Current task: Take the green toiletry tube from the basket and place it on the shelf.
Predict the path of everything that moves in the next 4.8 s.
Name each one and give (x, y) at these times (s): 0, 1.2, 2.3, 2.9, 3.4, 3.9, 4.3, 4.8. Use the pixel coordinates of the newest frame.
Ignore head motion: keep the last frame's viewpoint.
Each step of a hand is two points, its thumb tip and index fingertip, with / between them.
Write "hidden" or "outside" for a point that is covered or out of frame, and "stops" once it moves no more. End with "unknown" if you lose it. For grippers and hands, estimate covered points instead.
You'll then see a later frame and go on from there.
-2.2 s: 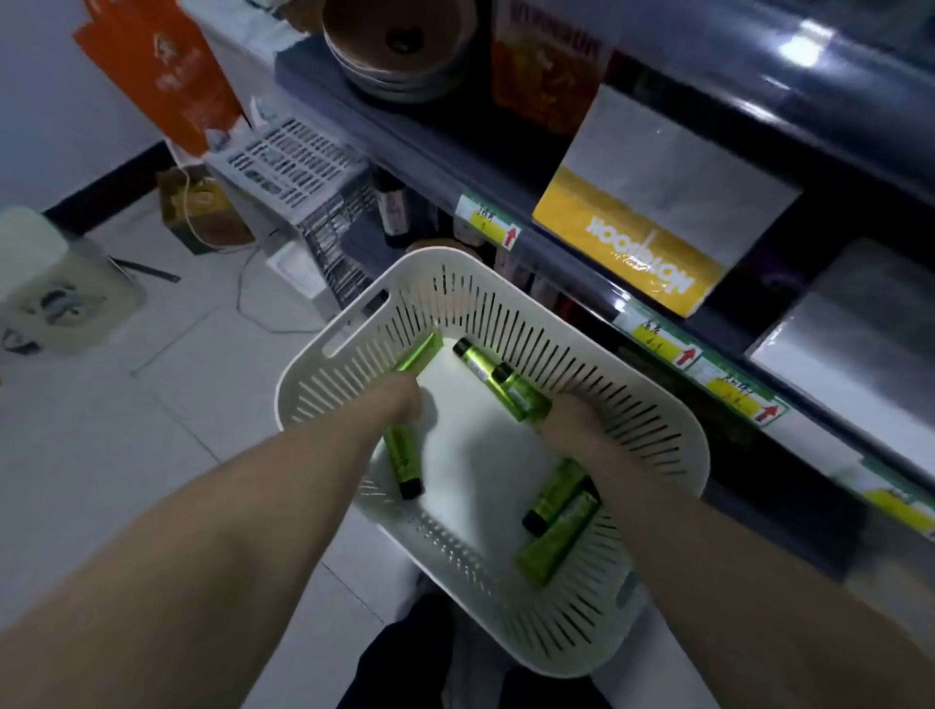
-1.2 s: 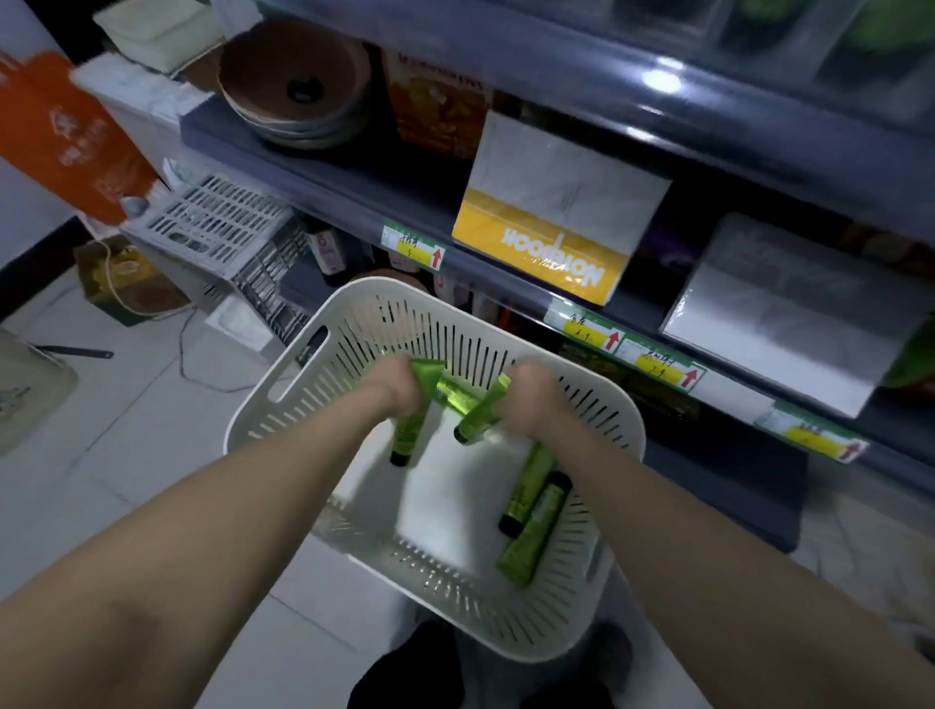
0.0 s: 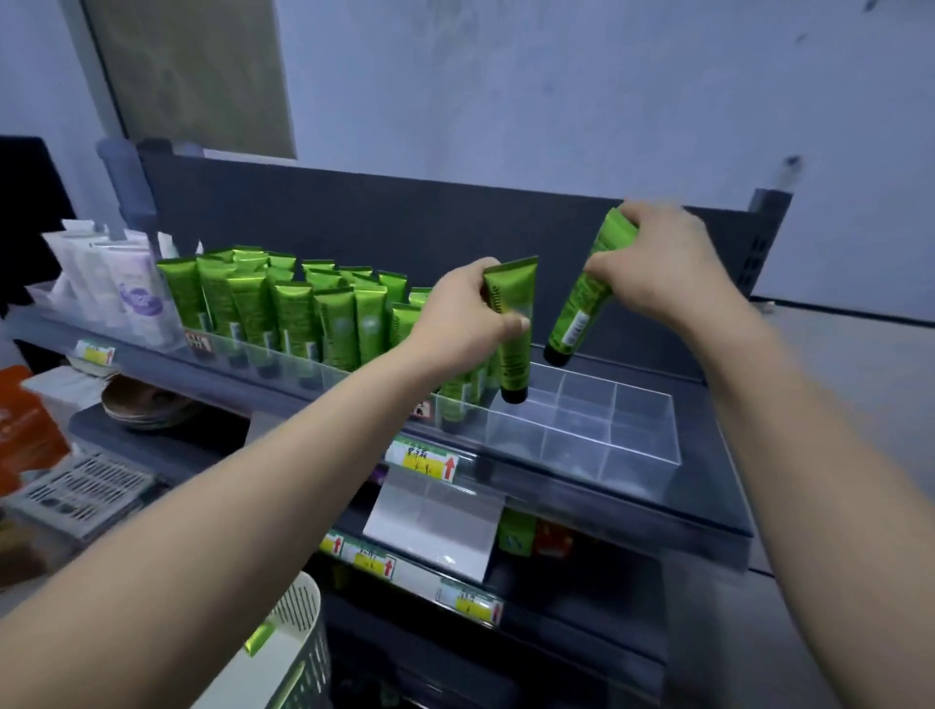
green tube with black cap: (513, 325) (474, 376) stops
green tube with black cap: (587, 289) (540, 344) hidden hidden hidden hidden hidden hidden
green tube with black cap: (156, 636) (156, 636) (156, 636) (185, 608) (152, 623) (217, 436) (433, 322) (581, 378)
green tube with black cap: (240, 619) (240, 619) (240, 619) (233, 618) (227, 617) (252, 444) (537, 303) (644, 319)
left hand: (526, 325)/(511, 308) (484, 315)/(492, 313) (100, 597)/(112, 592) (154, 624)/(160, 619) (151, 608)/(156, 610) (226, 423)/(232, 422) (451, 307)/(451, 287) (594, 364)/(588, 344)
right hand: (596, 261)/(605, 256) (580, 283)/(568, 277) (214, 576)/(222, 582) (243, 636)/(257, 621) (229, 605)/(237, 605) (249, 409)/(245, 415) (546, 250)/(572, 261) (648, 277)/(652, 269)

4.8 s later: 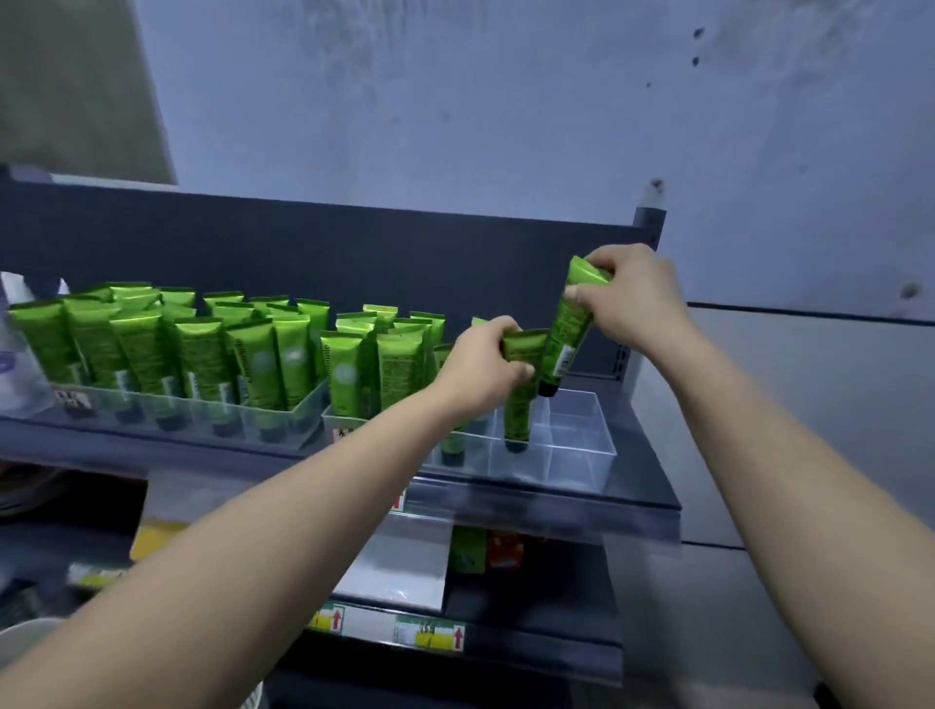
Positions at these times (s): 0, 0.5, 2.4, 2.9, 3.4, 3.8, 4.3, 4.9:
green tube with black cap: (520, 386) (511, 406) stops
green tube with black cap: (570, 325) (528, 336) hidden hidden hidden (527, 348) stops
green tube with black cap: hidden hidden outside outside (117, 618) (272, 441) (570, 336) (580, 414)
green tube with black cap: hidden hidden outside outside outside (354, 504) (664, 327) (611, 327)
left hand: (530, 371)/(523, 353) (513, 340)/(524, 327) outside outside (117, 611)/(134, 594) (270, 437)/(281, 419) (572, 329)/(569, 318) (587, 404)/(586, 379)
right hand: (569, 286)/(571, 280) (521, 326)/(518, 308) outside outside outside (335, 521)/(334, 486) (669, 315)/(702, 301) (588, 328)/(611, 318)

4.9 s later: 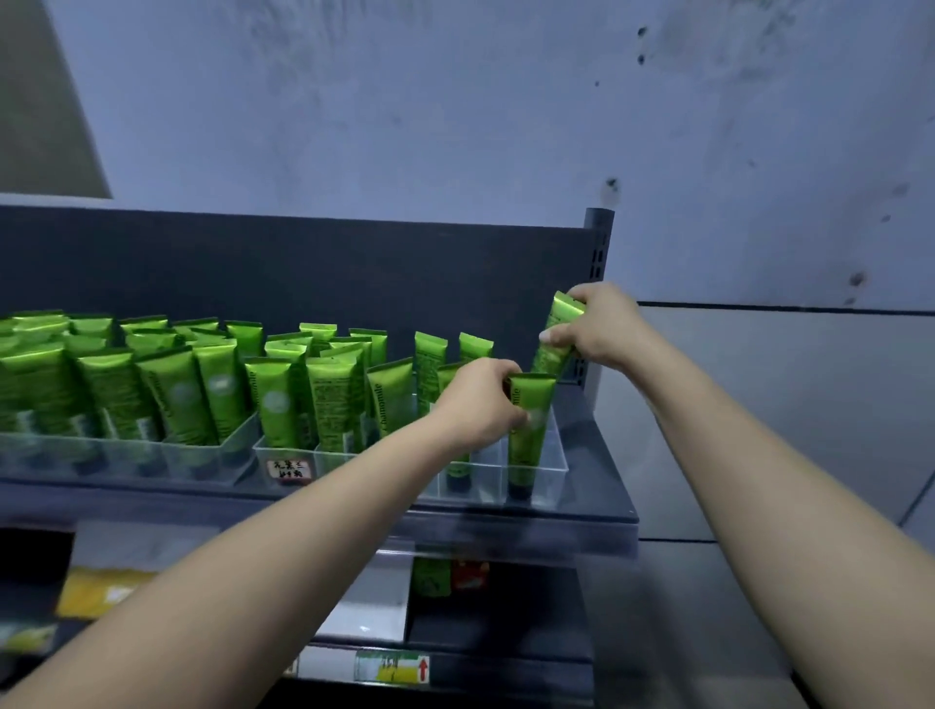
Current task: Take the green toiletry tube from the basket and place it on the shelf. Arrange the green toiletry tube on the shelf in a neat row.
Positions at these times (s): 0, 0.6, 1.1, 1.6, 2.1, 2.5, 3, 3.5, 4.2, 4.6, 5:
green tube with black cap: (557, 336) hidden hidden hidden hidden hidden (449, 383) (490, 367) (528, 352) (536, 385) (533, 385)
left hand: (534, 419)/(532, 393) (446, 332)/(462, 331) (288, 336)/(302, 334) outside outside outside (297, 371)/(314, 370) (486, 366)/(534, 357) (499, 371)/(541, 379) (509, 368)/(535, 376) (525, 375)/(532, 379)
right hand: (534, 338)/(557, 326) (533, 294)/(526, 291) (351, 283)/(341, 289) (57, 326)/(56, 333) outside outside (453, 303)/(450, 313) (533, 331)/(536, 318) (540, 332)/(524, 344) (510, 338)/(535, 349) (506, 341)/(531, 352)

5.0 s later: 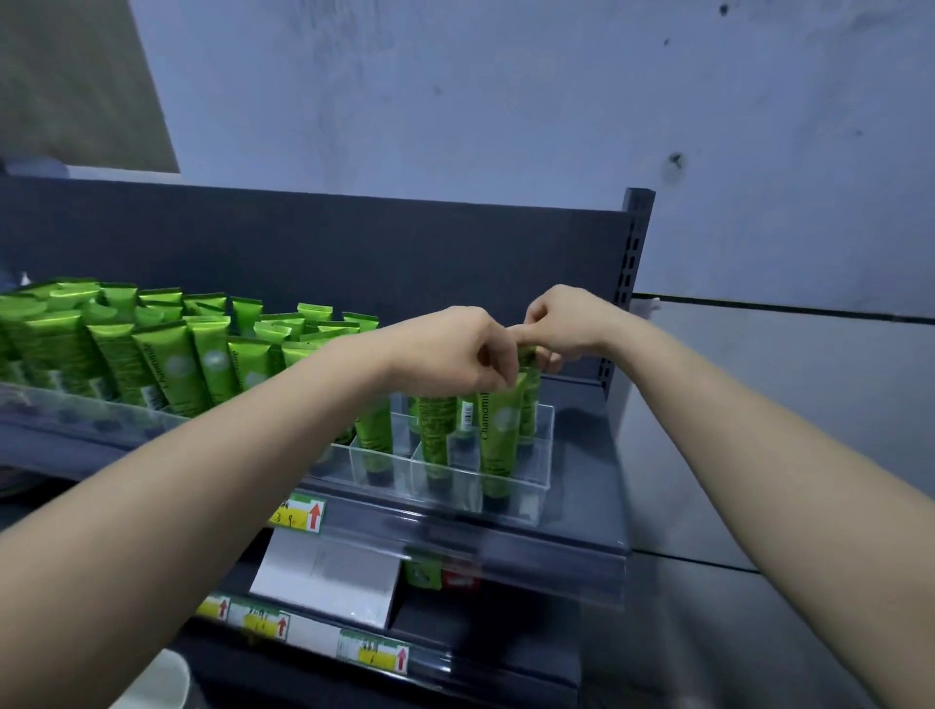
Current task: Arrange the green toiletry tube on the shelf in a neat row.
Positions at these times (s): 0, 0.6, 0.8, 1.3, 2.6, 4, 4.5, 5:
green tube with black cap: (374, 436) (374, 436) (374, 436) (374, 436) (374, 436) (374, 436) (374, 436) (363, 413)
green tube with black cap: (396, 391) (396, 391) (396, 391) (396, 391) (396, 391) (396, 391) (396, 391) (408, 366)
green tube with black cap: (466, 414) (466, 414) (466, 414) (466, 414) (467, 376) (459, 360) (460, 352) (460, 352)
green tube with black cap: (527, 387) (514, 368) stops
left hand: (504, 378)/(512, 384) (494, 378)/(502, 376) (504, 377)/(510, 374) (492, 371)/(500, 369) (420, 349)/(447, 364) (411, 365)/(431, 359) (376, 328)/(392, 325) (361, 357)/(371, 355)
right hand: (499, 337)/(528, 351) (537, 338)/(512, 350) (537, 351)/(519, 361) (523, 344)/(514, 354) (465, 336)/(460, 331) (443, 345)/(438, 342) (425, 303)/(426, 310) (413, 336)/(410, 325)

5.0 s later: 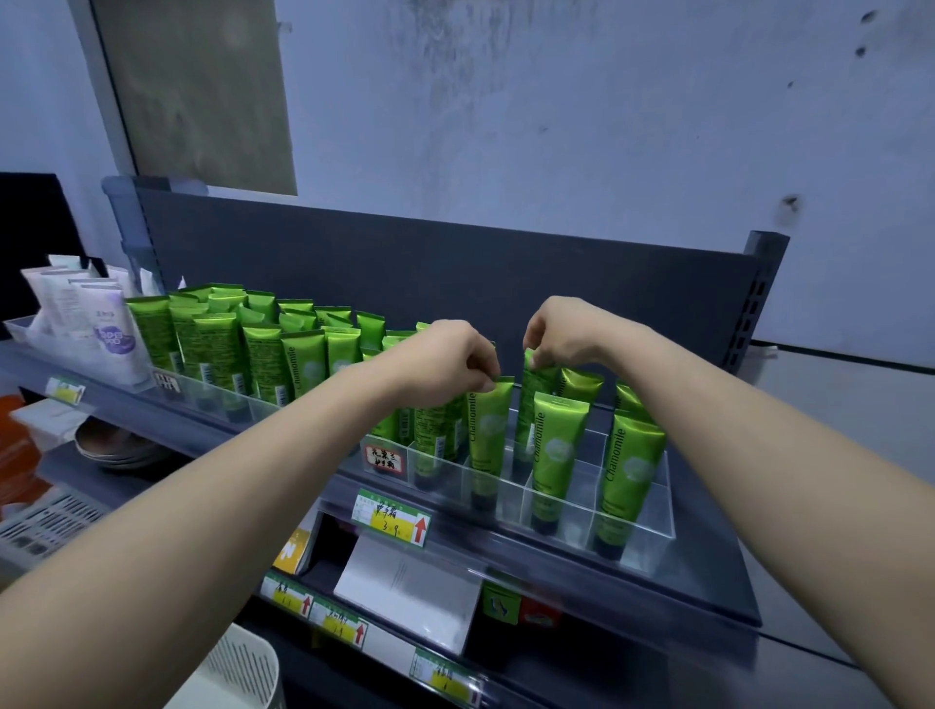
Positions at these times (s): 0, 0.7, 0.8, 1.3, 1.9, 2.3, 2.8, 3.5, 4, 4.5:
green tube with black cap: (535, 395) (514, 393) (515, 391) (510, 384) (518, 375) stops
green tube with black cap: (431, 439) (431, 439) (431, 439) (431, 439) (431, 439) (431, 439) (431, 439) (431, 439) (438, 415) (426, 415)
green tube with black cap: hidden hidden hidden hidden hidden hidden hidden (457, 361) (457, 361) (445, 388)
left hand: (489, 381)/(496, 380) (484, 375)/(493, 375) (485, 376)/(492, 374) (492, 372)/(502, 370) (479, 346)/(489, 347) (473, 340)/(483, 345) (495, 349)/(505, 354) (447, 335)/(453, 337) (447, 357)/(451, 360) (410, 355)/(433, 354)
right hand: (530, 365)/(525, 353) (517, 347)/(527, 361) (528, 353)/(526, 357) (520, 360)/(512, 358) (511, 336)/(505, 336) (552, 363)/(580, 359) (580, 377)/(577, 373) (493, 327)/(493, 326) (451, 336)/(446, 334) (447, 344)/(445, 352)

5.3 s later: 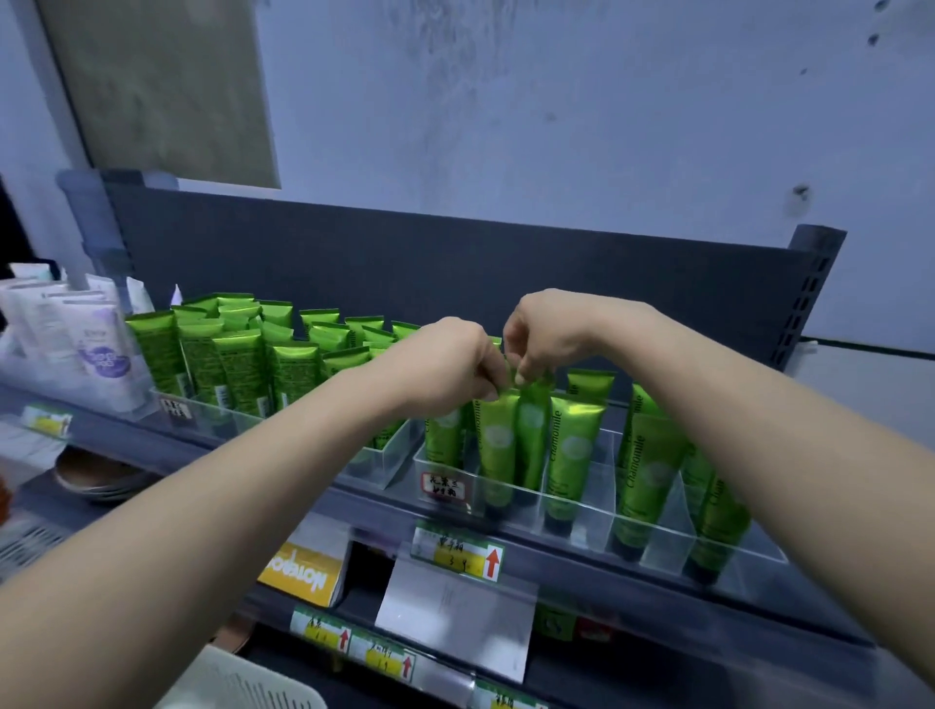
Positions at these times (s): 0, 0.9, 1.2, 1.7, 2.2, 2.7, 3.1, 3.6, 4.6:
green tube with black cap: (533, 421) (521, 378) stops
green tube with black cap: (539, 362) (539, 362) (539, 362) (539, 362) (544, 361) (543, 339) (534, 346) (530, 353) (526, 352)
left hand: (494, 392)/(508, 388) (497, 374)/(501, 374) (488, 339)/(500, 337) (507, 335)/(516, 333) (509, 355)/(512, 355) (516, 329)/(516, 330) (512, 354)/(512, 354) (507, 354)/(511, 353) (445, 380)/(446, 372)
right hand: (517, 381)/(518, 370) (505, 332)/(499, 340) (535, 312)/(525, 321) (541, 346)/(530, 343) (542, 345)/(541, 348) (537, 324)/(540, 326) (528, 332)/(528, 335) (517, 344)/(520, 347) (449, 352)/(448, 350)

